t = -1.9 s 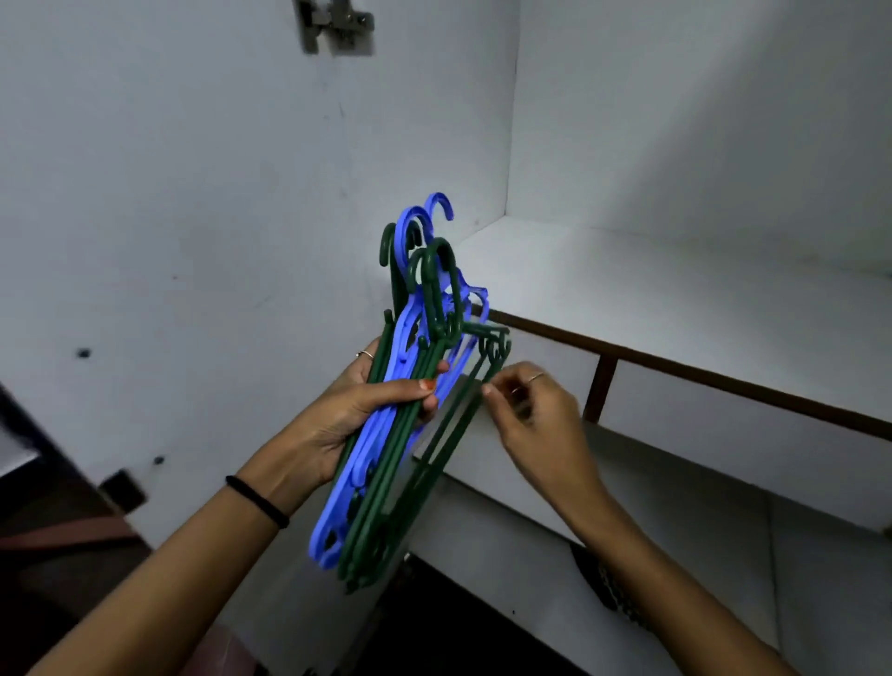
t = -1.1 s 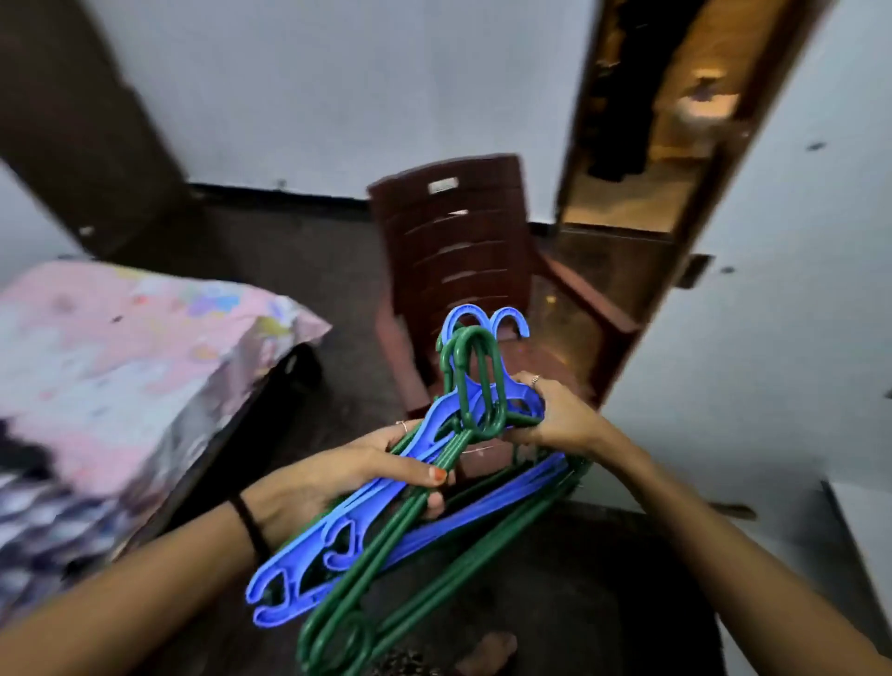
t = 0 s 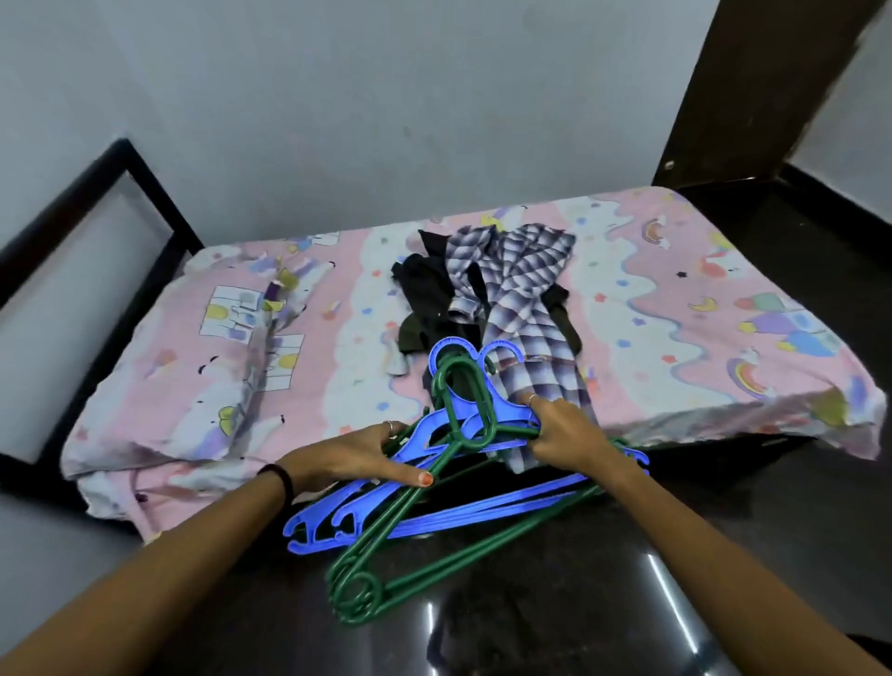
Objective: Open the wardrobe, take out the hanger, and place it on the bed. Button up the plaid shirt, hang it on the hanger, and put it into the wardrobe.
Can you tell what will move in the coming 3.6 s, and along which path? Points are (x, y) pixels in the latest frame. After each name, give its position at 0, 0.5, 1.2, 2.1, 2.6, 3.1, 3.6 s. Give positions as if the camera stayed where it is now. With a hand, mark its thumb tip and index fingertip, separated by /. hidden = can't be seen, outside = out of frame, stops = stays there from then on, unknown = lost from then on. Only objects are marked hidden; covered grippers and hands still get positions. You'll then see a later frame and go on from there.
bunch of green and blue hangers: (453, 481) (467, 406) (438, 280) (352, 288) (368, 272) (368, 272) hidden
purple and white plaid shirt: (523, 300) (523, 300) (523, 300) (523, 300) (523, 300) (500, 297) (528, 263)
pile of dark clothes: (432, 300) (432, 300) (432, 300) (432, 300) (432, 300) (494, 389) (556, 345)
left hand: (432, 478)/(427, 437) (427, 350)/(431, 336) (426, 184)/(433, 182) (322, 269)/(327, 269) (365, 275)/(363, 252) (435, 337)/(471, 308) (533, 307)/(558, 297)
right hand: (531, 440)/(516, 396) (515, 343)/(510, 333) (496, 204)/(506, 188) (413, 249)/(422, 243) (402, 340)/(403, 354) (472, 370)/(471, 361) (618, 308)/(617, 306)

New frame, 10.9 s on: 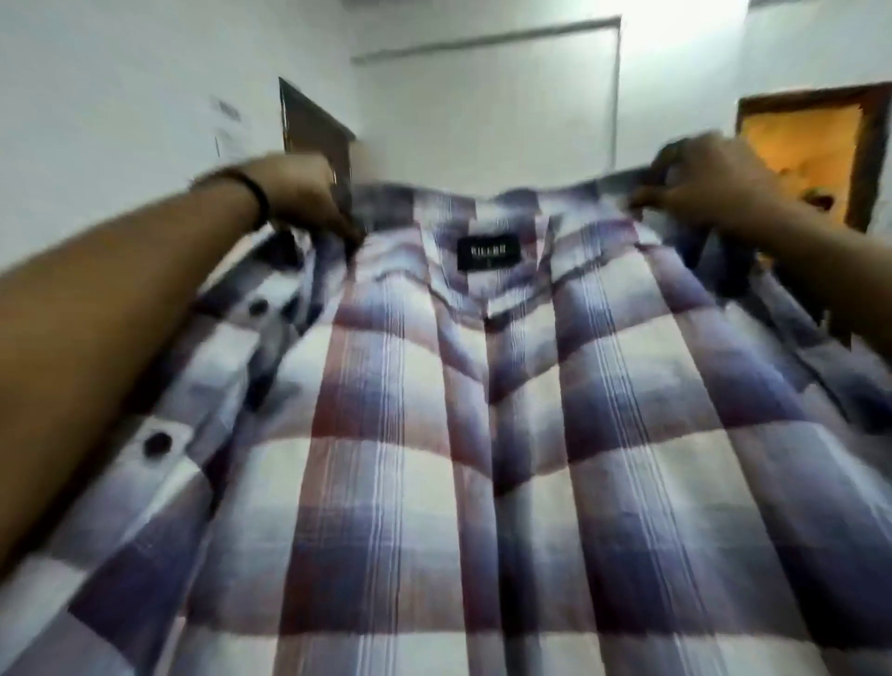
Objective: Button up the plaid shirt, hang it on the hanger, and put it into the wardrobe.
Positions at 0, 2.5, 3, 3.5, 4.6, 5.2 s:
purple and white plaid shirt: (481, 446) outside outside outside (478, 580) (480, 641)
left hand: (361, 250)/(320, 240) outside unknown

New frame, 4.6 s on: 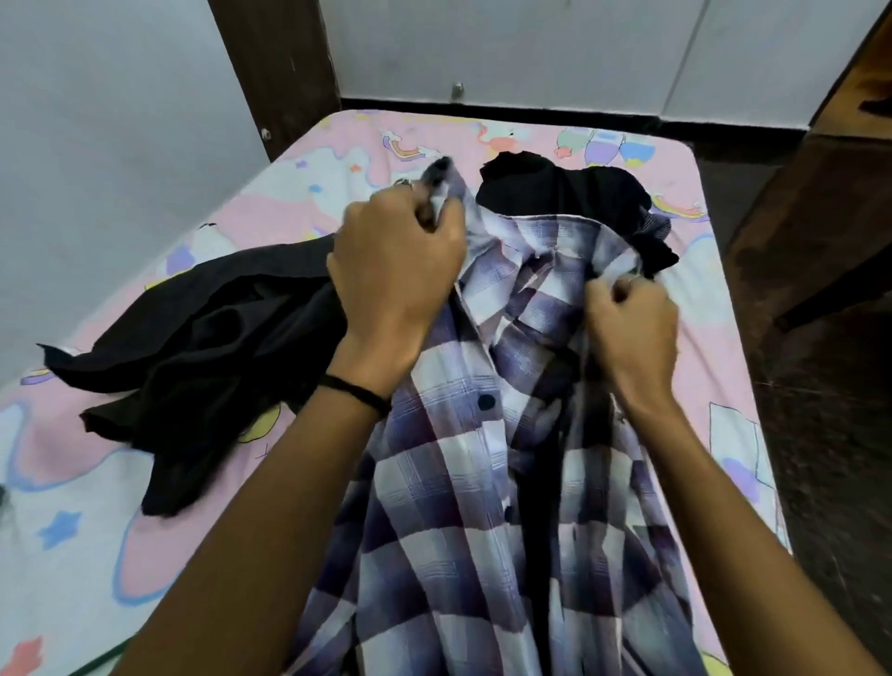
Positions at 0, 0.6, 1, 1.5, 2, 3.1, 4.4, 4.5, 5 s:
purple and white plaid shirt: (495, 446) (489, 486) (473, 482) (493, 632) outside outside outside stops
left hand: (451, 190)/(427, 245) (397, 335)/(393, 345) (327, 346)/(332, 380) (367, 506)/(347, 544) outside outside outside outside outside
right hand: (605, 285)/(614, 319) (456, 377)/(492, 336) (563, 287)/(548, 314) (610, 556)/(608, 527) outside outside outside outside outside

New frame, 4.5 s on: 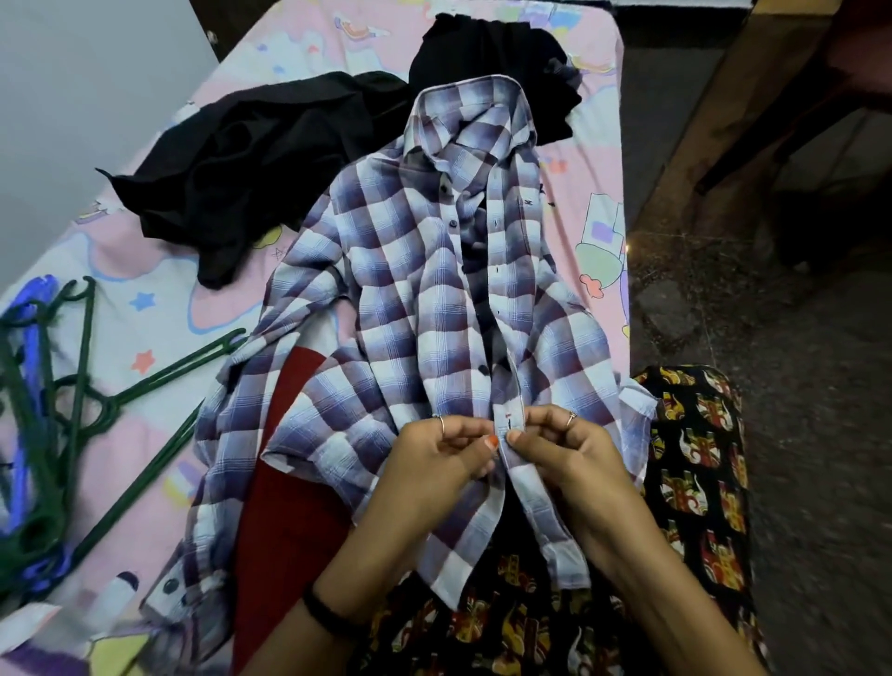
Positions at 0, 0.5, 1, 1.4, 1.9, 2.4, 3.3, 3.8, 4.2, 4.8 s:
left hand: (491, 441)/(499, 430) (498, 441)/(505, 449) (482, 432)/(496, 423) (490, 436)/(502, 425) (490, 441)/(499, 426) (485, 442)/(497, 428) (489, 431)/(488, 430) (517, 432)/(522, 430) (514, 429)/(505, 450) (473, 393)/(474, 397)
right hand: (501, 436)/(504, 423) (502, 439)/(508, 452) (499, 423)/(522, 436) (494, 435)/(507, 437) (508, 430)/(492, 442) (492, 446)/(491, 453) (502, 445)/(499, 450) (515, 384)/(535, 381) (530, 383)/(526, 376) (505, 388)/(516, 397)

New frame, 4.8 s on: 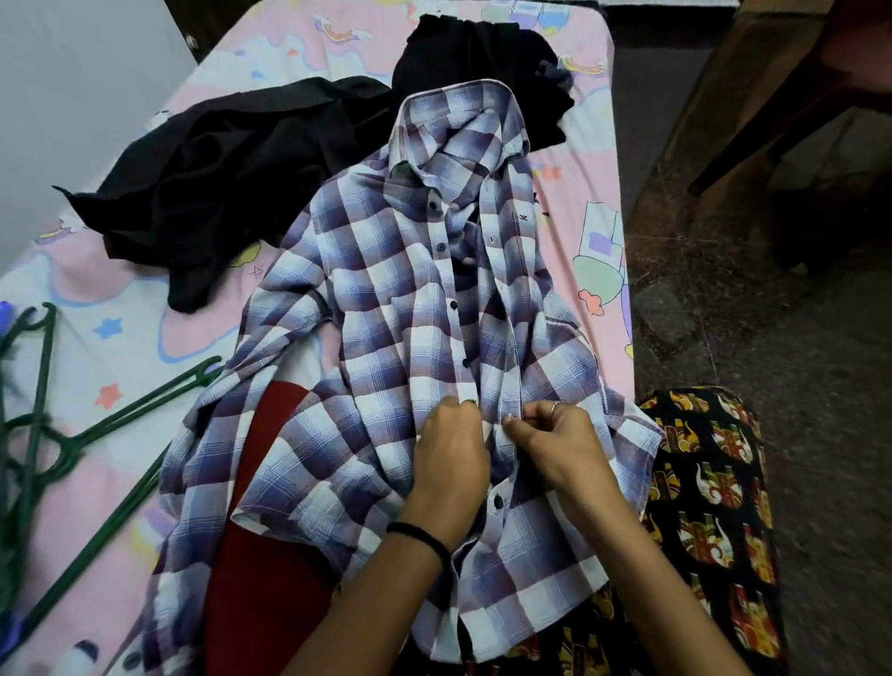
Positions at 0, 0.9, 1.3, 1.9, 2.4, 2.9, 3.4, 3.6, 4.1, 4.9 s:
left hand: (468, 427)/(470, 430) (476, 398)/(486, 393) (484, 388)/(491, 383) (476, 386)/(481, 379) (489, 376)/(484, 383) (473, 384)/(463, 375) (494, 388)/(489, 378) (499, 403)/(506, 410) (497, 341)/(473, 376) (459, 362)/(458, 332)
right hand: (502, 419)/(515, 432) (484, 402)/(496, 407) (489, 397)/(499, 401) (491, 392)/(482, 396) (487, 384)/(488, 392) (483, 395)/(485, 404) (492, 350)/(511, 351) (485, 364)/(507, 330) (504, 358)/(510, 355) (513, 363)/(513, 339)

